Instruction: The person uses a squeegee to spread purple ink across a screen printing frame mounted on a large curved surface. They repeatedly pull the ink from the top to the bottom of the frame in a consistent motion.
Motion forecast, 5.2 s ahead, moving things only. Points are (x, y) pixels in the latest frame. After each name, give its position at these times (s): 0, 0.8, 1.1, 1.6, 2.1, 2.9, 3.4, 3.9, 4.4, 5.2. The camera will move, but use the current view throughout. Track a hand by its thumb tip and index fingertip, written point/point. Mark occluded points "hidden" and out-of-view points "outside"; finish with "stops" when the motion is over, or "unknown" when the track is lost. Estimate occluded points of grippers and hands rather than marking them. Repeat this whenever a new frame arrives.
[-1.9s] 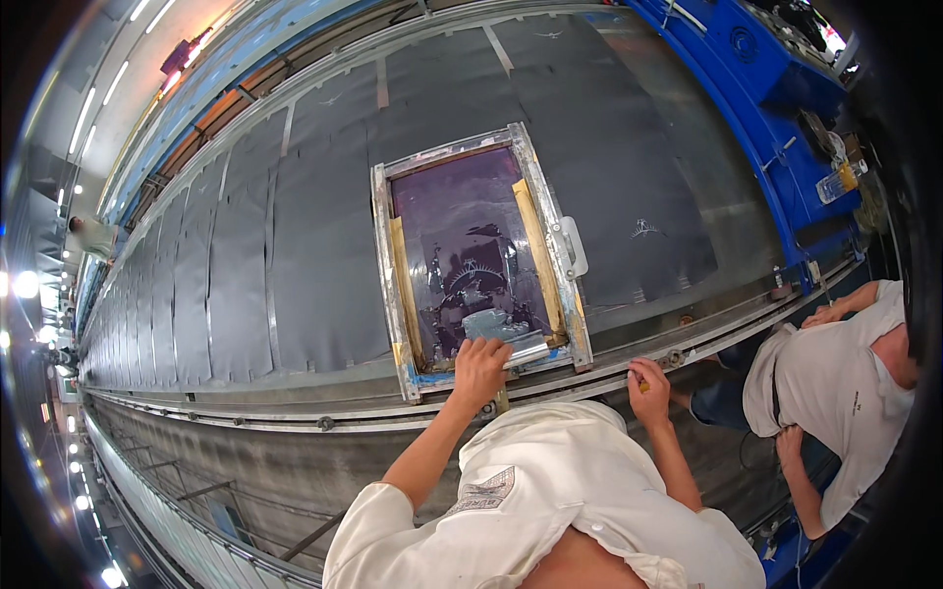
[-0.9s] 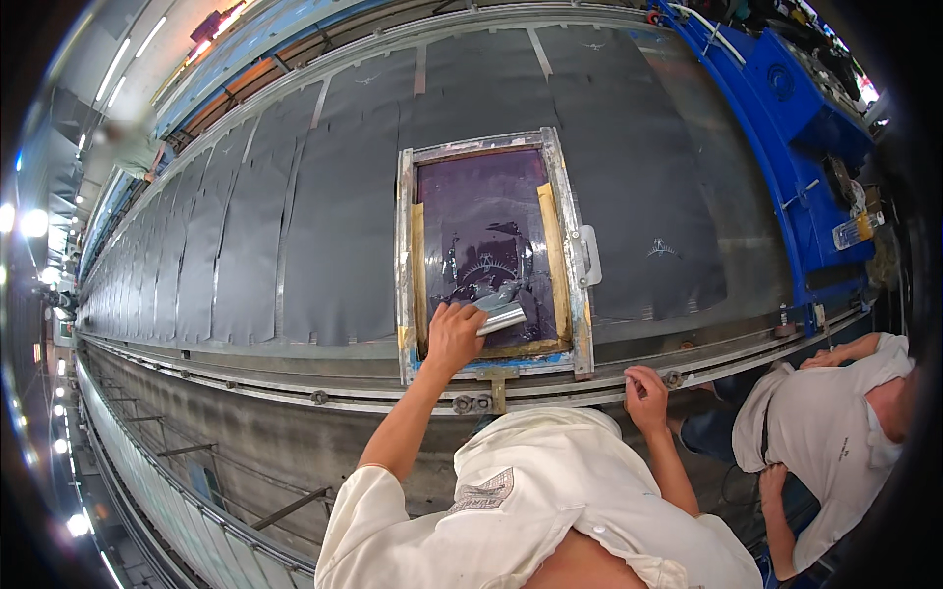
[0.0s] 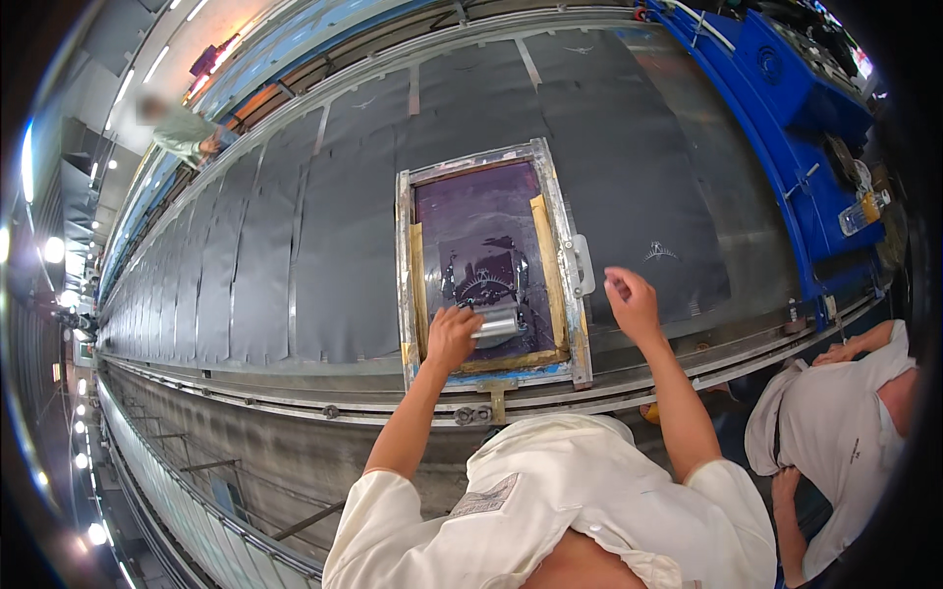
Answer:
metal-handled squeegee: (488, 324) (492, 318) (493, 345) (492, 314) (488, 242) (511, 330) (435, 337) (498, 333) (492, 305) (499, 338)
left hand: (471, 335)/(481, 319) (477, 327)/(482, 309) (475, 359)/(487, 337) (476, 327)/(482, 309) (476, 251)/(478, 241) (491, 343)/(503, 324) (439, 354)/(429, 349) (475, 345)/(489, 326) (472, 311)/(478, 299) (478, 350)/(489, 331)
right hand: (608, 283)/(609, 269) (582, 231)/(584, 232) (580, 234)/(583, 236) (584, 237)/(587, 238) (497, 248)/(504, 234) (581, 239)/(587, 240) (581, 239)/(586, 238) (577, 238)/(582, 237) (580, 240)/(586, 242) (504, 346)/(511, 315)

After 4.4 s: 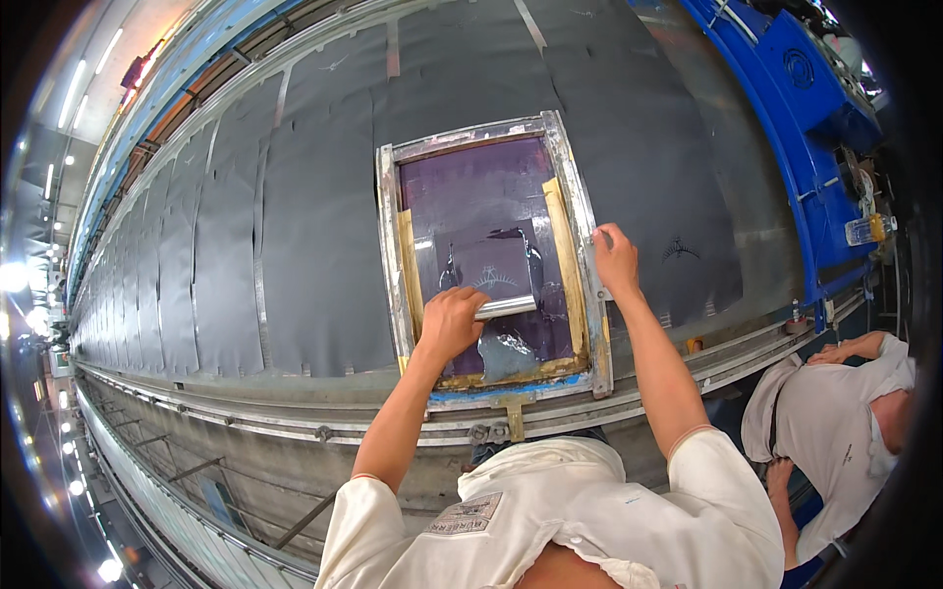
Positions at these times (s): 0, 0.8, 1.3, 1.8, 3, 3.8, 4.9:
metal-handled squeegee: (500, 309) (509, 346) (499, 339) (355, 358) (316, 359) (364, 357) (356, 317)
purple screen printing frame: (489, 256) (490, 259) (484, 247) (359, 270) (364, 282) stops
left hand: (476, 317)/(484, 303) (485, 360)/(498, 340) (471, 353)/(480, 332) (342, 363)/(348, 350) (322, 369)/(321, 366) (349, 368)/(353, 353) (339, 323)/(342, 306)
right hand: (594, 231)/(597, 232) (518, 358)/(522, 320) (594, 203)/(599, 207) (435, 253)/(442, 254) (447, 255)/(454, 255) (443, 251)/(451, 251) (439, 260)/(452, 253)

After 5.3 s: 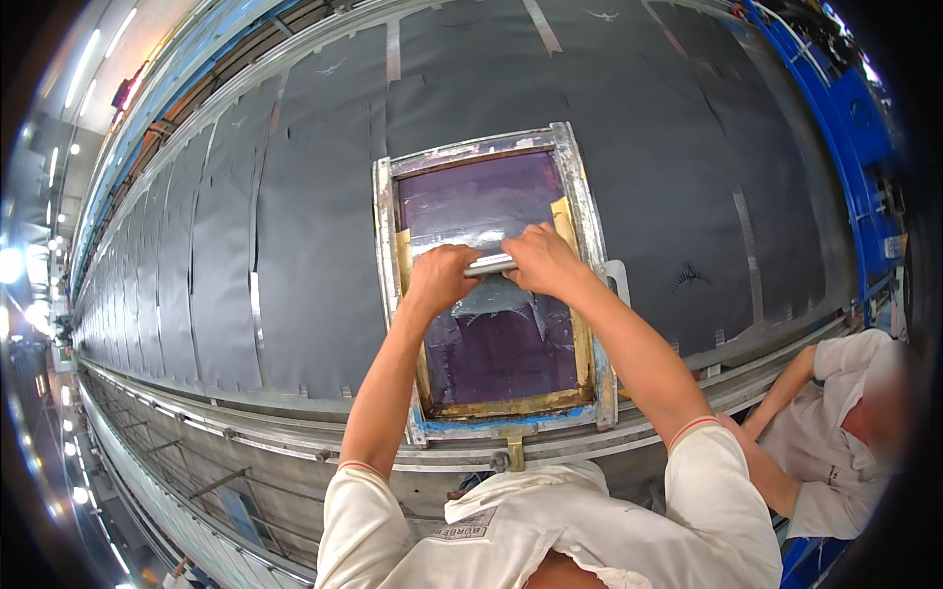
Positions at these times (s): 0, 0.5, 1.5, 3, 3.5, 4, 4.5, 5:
metal-handled squeegee: (489, 265) (499, 281) (515, 370) (488, 319) (495, 343) (500, 369) (495, 340) (481, 368)
purple screen printing frame: (492, 280) (492, 280) (499, 273) (480, 286) (480, 286) (480, 286) (484, 283) (473, 283)
left hand: (471, 280)/(476, 265) (477, 297)/(484, 281) (491, 378)/(505, 363) (461, 325)/(466, 319) (468, 345)/(477, 336) (473, 370)/(483, 358) (470, 355)/(490, 331) (469, 379)/(477, 359)
right hand: (510, 276)/(516, 260) (526, 289)/(524, 278) (615, 243)/(623, 244) (509, 300)/(518, 281) (520, 340)/(516, 330) (510, 363)/(519, 342) (594, 263)/(601, 265) (579, 263)/(582, 262)

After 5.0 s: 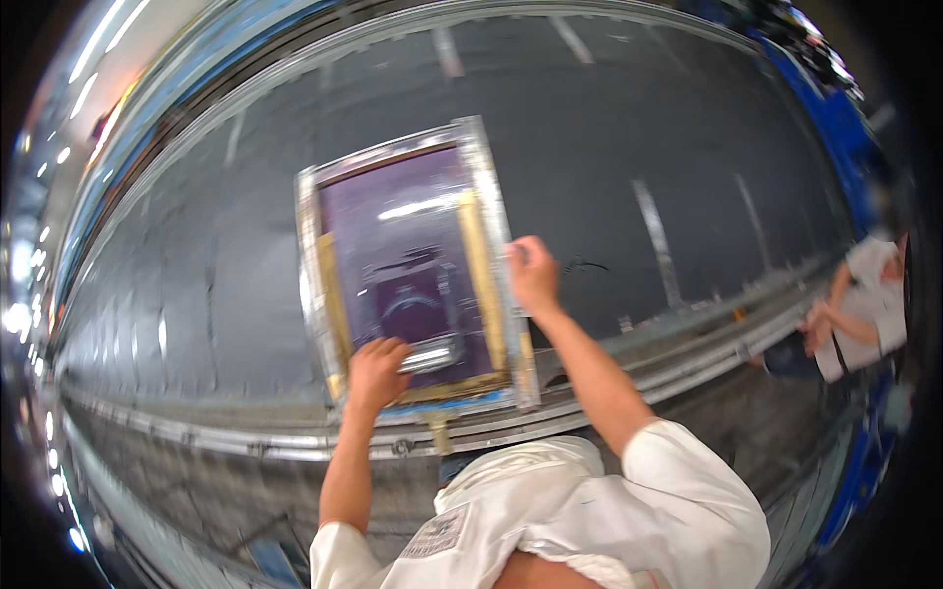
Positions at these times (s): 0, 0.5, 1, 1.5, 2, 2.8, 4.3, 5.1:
metal-handled squeegee: (420, 358) (423, 271) (425, 274) (429, 267) (433, 290) (444, 373) (427, 256) (438, 310)
purple screen printing frame: (411, 271) (428, 278) (419, 274) (419, 274) (419, 274) (426, 281) stops
left hand: (408, 370)/(415, 348) (409, 287)/(413, 272) (412, 290)/(416, 276) (414, 284)/(420, 274) (411, 302)/(420, 288) (427, 390)/(437, 366) (419, 269)/(414, 258) (411, 322)/(427, 302)
right hand: (517, 245)/(522, 245) (531, 244)/(538, 244) (436, 284)/(446, 262) (454, 276)/(450, 269) (517, 251)/(533, 245) (528, 247)/(535, 253) (446, 263)/(446, 253) (538, 244)/(547, 249)

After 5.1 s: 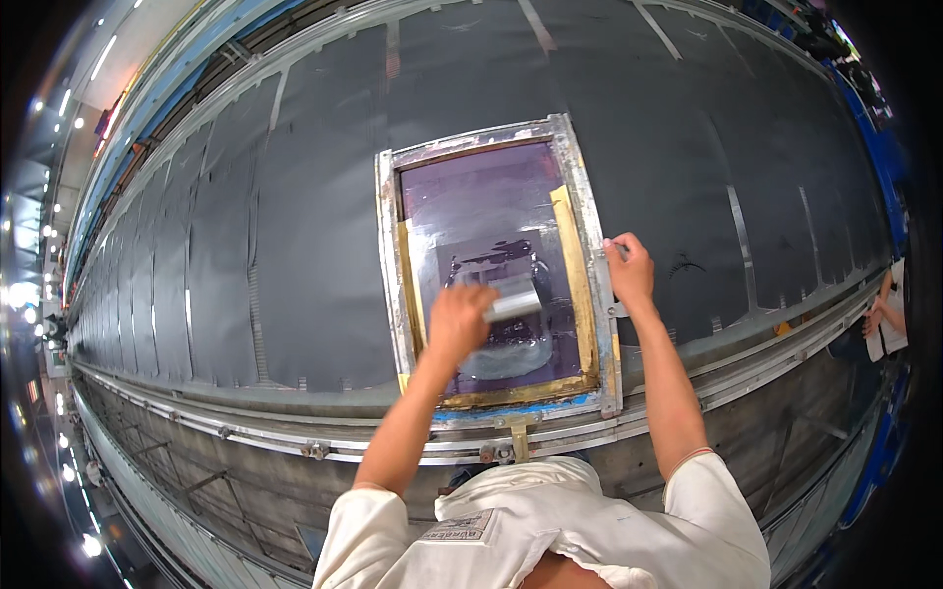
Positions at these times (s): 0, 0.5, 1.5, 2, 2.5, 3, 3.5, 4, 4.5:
metal-handled squeegee: (505, 305) (482, 365) (451, 258) (458, 286) (462, 298) (450, 257) (472, 356) (451, 347) (434, 260)
purple screen printing frame: (494, 269) (469, 271) (450, 273) (450, 273) (450, 273) (450, 274) (457, 271) (452, 268) (438, 275)
left hand: (476, 318)/(494, 297) (464, 385)/(477, 361) (443, 272)/(443, 260) (445, 297)/(448, 283) (447, 312)/(448, 298) (439, 276)/(438, 260) (451, 372)/(456, 346) (440, 357)/(441, 345) (428, 275)/(426, 263)
right hand: (607, 240)/(614, 244) (575, 241)/(580, 245) (468, 269)/(477, 255) (481, 292)/(478, 280) (482, 302)/(479, 295) (554, 246)/(562, 243) (562, 244)/(566, 244) (542, 245)/(546, 243) (451, 269)/(459, 256)

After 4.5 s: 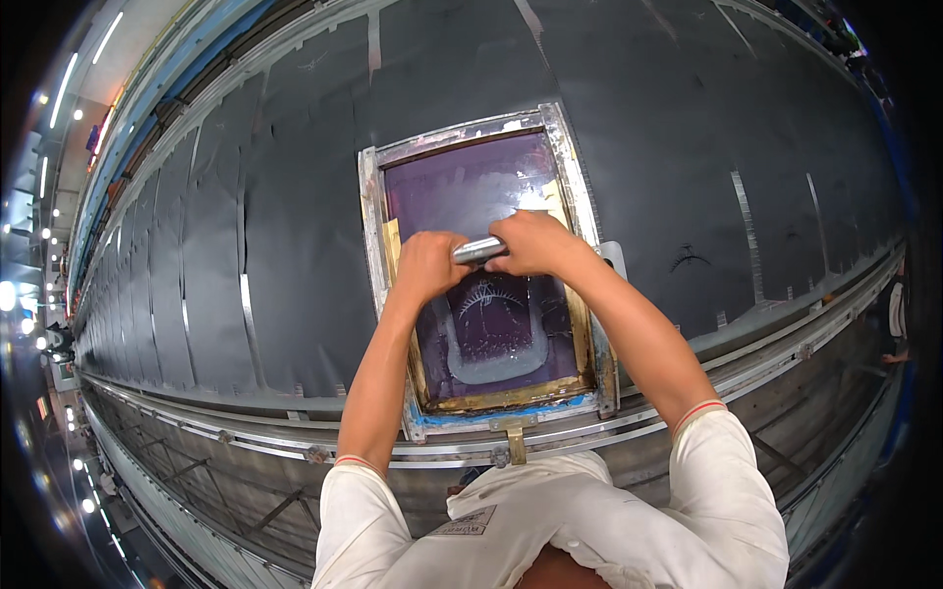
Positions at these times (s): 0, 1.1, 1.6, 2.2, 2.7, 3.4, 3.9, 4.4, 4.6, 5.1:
metal-handled squeegee: (476, 250) (504, 340) (483, 254) (506, 367) (534, 356) (395, 373) (491, 309) (500, 284) (492, 252) (492, 249)
left hand: (468, 268)/(465, 254) (488, 345)/(490, 334) (471, 275)/(470, 257) (480, 382)/(492, 359) (527, 346)/(541, 349) (412, 379)/(399, 382) (479, 328)/(477, 312) (476, 298)/(479, 286) (479, 264)/(480, 255) (475, 269)/(475, 263)
right hand: (498, 261)/(505, 245) (526, 340)/(521, 322) (603, 237)/(611, 236) (599, 240)/(599, 244) (607, 232)/(610, 233) (596, 230)/(596, 228) (603, 229)/(604, 231) (539, 248)/(554, 238) (515, 262)/(520, 250) (522, 261)/(518, 251)

